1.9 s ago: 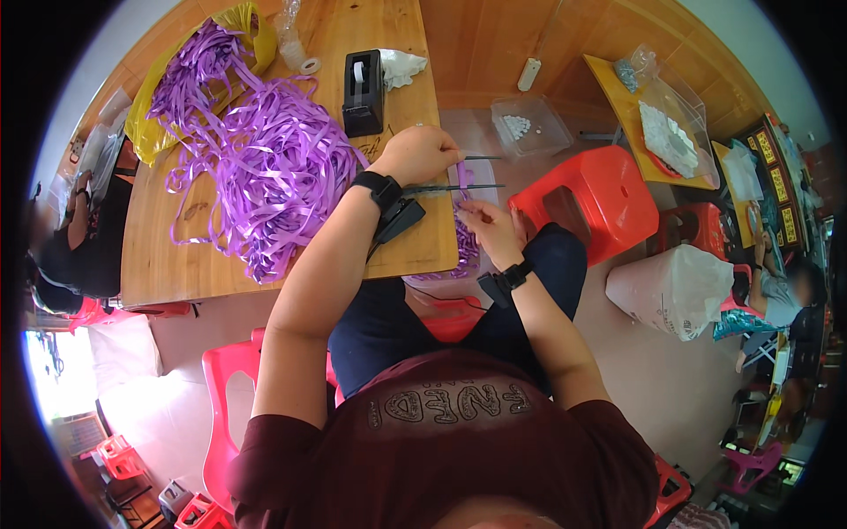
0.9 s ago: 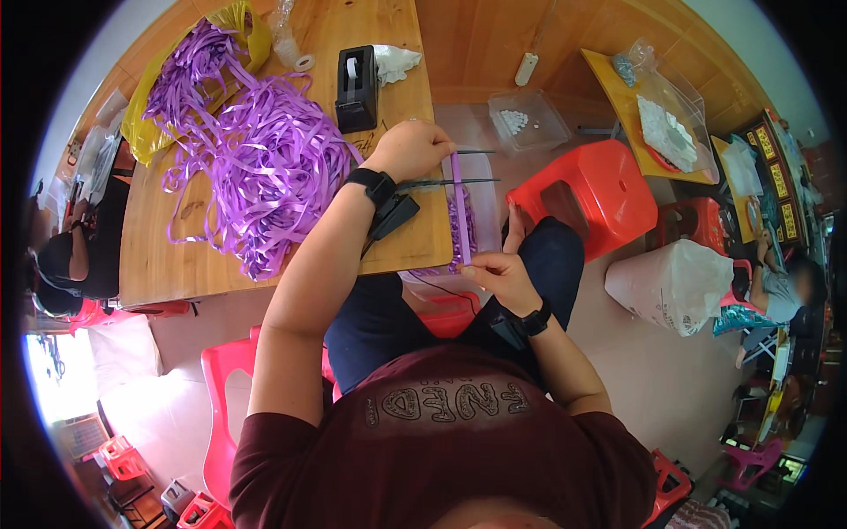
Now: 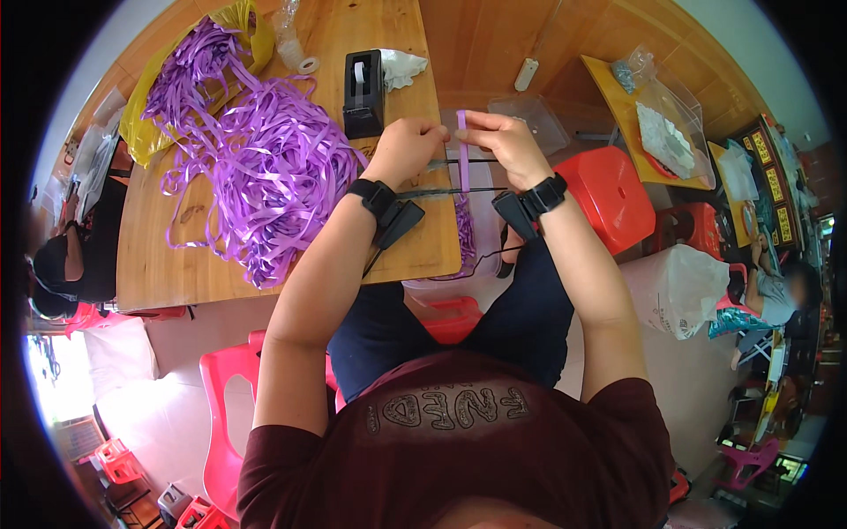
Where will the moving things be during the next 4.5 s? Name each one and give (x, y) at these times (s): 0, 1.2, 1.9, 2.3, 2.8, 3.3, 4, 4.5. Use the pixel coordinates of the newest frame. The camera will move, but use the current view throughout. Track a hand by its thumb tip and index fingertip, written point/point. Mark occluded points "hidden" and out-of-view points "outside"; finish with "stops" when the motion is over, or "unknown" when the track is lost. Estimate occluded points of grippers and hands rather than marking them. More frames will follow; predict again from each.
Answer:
purple ribbon strip: (463, 152) (463, 176) stops
piece of clear tape: hidden hidden hidden hidden hidden hidden (367, 116) (443, 152)
left hand: (443, 133)/(442, 141) (455, 157)/(451, 155) (454, 155)/(448, 156) (458, 178)/(449, 193) (466, 188)/(468, 203) (471, 188)/(468, 204) (465, 173)/(468, 189) (468, 192)/(460, 205)
right hand: (462, 132)/(458, 116) (457, 194)/(447, 192) (458, 194)/(450, 197) (461, 196)/(457, 202) (437, 129)/(434, 142) (362, 91)/(373, 98) (367, 124)/(370, 132) (439, 139)/(450, 151)

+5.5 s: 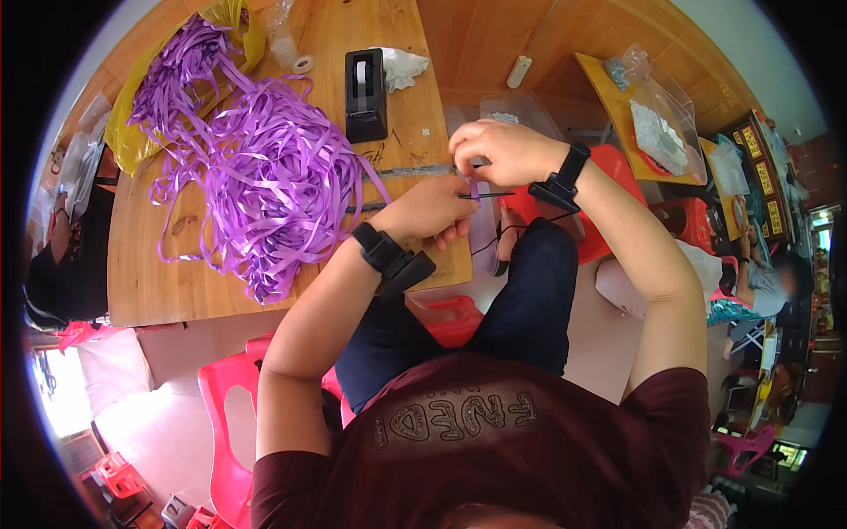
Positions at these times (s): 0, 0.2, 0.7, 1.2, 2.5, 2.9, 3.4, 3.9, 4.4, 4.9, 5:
purple ribbon strip: hidden hidden hidden hidden hidden hidden hidden hidden hidden (418, 224) (440, 257)
left hand: (472, 209)/(474, 213) (472, 209)/(471, 214) (474, 207)/(474, 213) (471, 207)/(472, 213) (471, 207)/(470, 214) (471, 206)/(471, 214) (471, 206)/(473, 213) (465, 211)/(470, 206) (310, 171)/(296, 171) (447, 269)/(447, 258) (469, 295)/(469, 283)
right hand: (476, 178)/(471, 174) (475, 180)/(469, 184) (513, 165)/(501, 162) (474, 183)/(457, 182) (464, 175)/(479, 184) (484, 174)/(477, 180) (465, 187)/(450, 195) (479, 173)/(461, 180) (504, 178)/(491, 179) (495, 225)/(502, 188) (466, 259)/(458, 227)

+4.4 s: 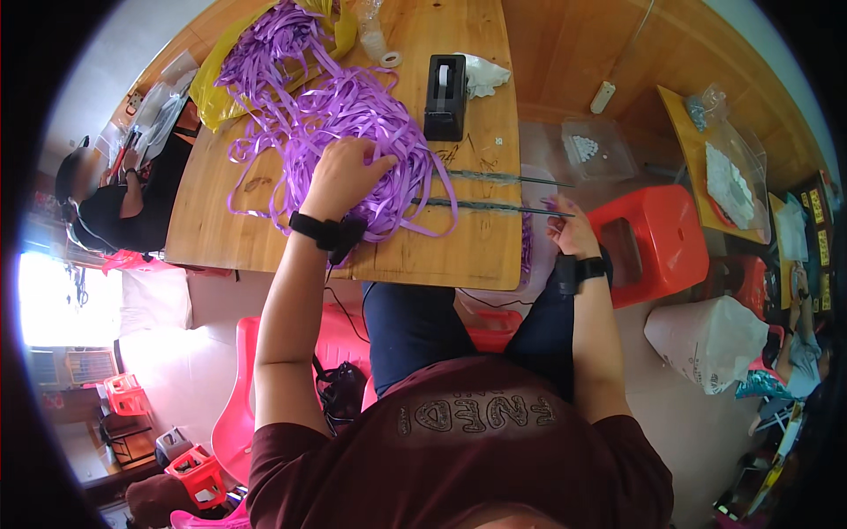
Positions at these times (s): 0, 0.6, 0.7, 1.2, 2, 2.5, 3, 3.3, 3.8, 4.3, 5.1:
purple ribbon strip: hidden (473, 225) (490, 261) (527, 257) (582, 252) (566, 242) (584, 243) (579, 202) (542, 190) (531, 225) (515, 249)
left hand: (384, 159)/(371, 157) (492, 272)/(495, 262) (509, 302)/(511, 291) (437, 264)/(442, 281) (541, 259)/(537, 270) (545, 259)/(540, 270) (575, 264)/(571, 255) (563, 212)/(562, 198) (540, 187)/(551, 174) (531, 193)/(543, 178) (512, 306)/(508, 288)
right hand: (570, 200)/(558, 199) (549, 242)/(561, 207) (515, 269)/(512, 237) (618, 243)/(611, 229) (619, 249)/(625, 224) (593, 248)/(600, 214) (591, 237)/(585, 224) (583, 200)/(578, 187) (542, 189)/(535, 177) (506, 258)/(496, 267) (486, 314)/(476, 322)

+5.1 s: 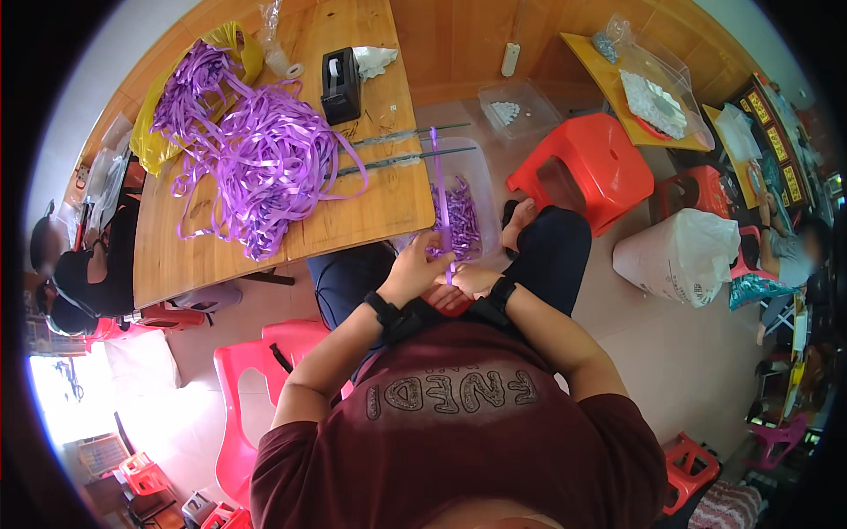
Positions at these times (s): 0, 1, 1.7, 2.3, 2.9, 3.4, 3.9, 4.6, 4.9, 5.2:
purple ribbon strip: (442, 205) (445, 205) (447, 209) (445, 201) (449, 209) (451, 202) (448, 205) (450, 218) (442, 202) (437, 112)
left hand: (450, 256)/(444, 241) (444, 260)/(448, 251) (456, 257)/(450, 259) (460, 256)/(454, 259) (456, 258)/(465, 264) (465, 263)/(461, 266) (467, 271)/(463, 273) (460, 319)/(459, 309) (451, 292)/(453, 282) (372, 82)/(372, 58)
right hand: (433, 275)/(428, 288) (436, 276)/(437, 281) (433, 285)/(436, 293) (451, 202)/(443, 202) (451, 175)/(441, 185) (440, 165)/(436, 163) (441, 160)/(440, 149) (448, 180)/(445, 184) (458, 205)/(436, 190) (447, 84)/(431, 74)

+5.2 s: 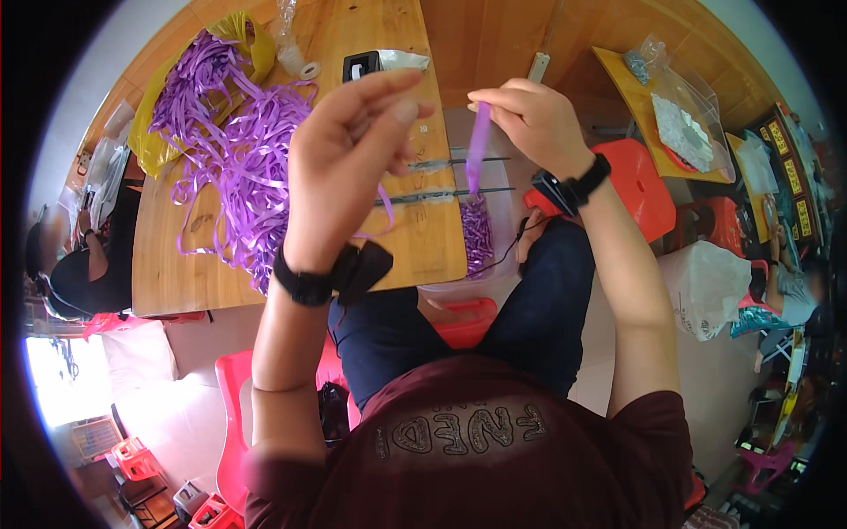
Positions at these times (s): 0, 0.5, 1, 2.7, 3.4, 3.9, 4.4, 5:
purple ribbon strip: (478, 145) (470, 171) (471, 182) (471, 198) (475, 218) (473, 153) (470, 158) (472, 180)
left hand: (414, 119)/(413, 82) (466, 149)/(464, 145) (463, 163)/(457, 159) (466, 162)/(459, 161) (463, 158)/(456, 156) (446, 130)/(447, 140) (457, 139)/(455, 143) (465, 158)/(463, 158)
right hand: (492, 114)/(475, 100) (467, 135)/(460, 133) (475, 190)/(473, 194) (465, 240)/(468, 242) (477, 292)/(472, 278) (472, 135)/(466, 118) (465, 142)/(458, 133) (471, 192)/(459, 177)

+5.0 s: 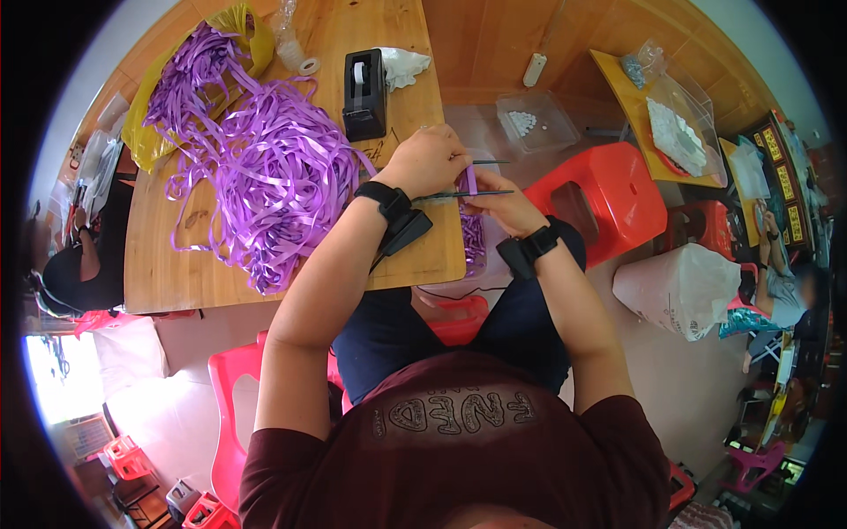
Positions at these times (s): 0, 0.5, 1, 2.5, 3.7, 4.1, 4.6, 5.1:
left hand: (464, 160)/(461, 159) (464, 164)/(454, 171) (472, 188)/(470, 208) (477, 196)/(471, 212) (471, 197)/(465, 212) stops
right hand: (469, 193)/(457, 178) (471, 197)/(460, 206) (477, 174)/(472, 189) (473, 151)/(485, 160) (494, 171)/(472, 180) (502, 174)/(487, 176) (465, 184)/(450, 185) (497, 153)/(459, 176)

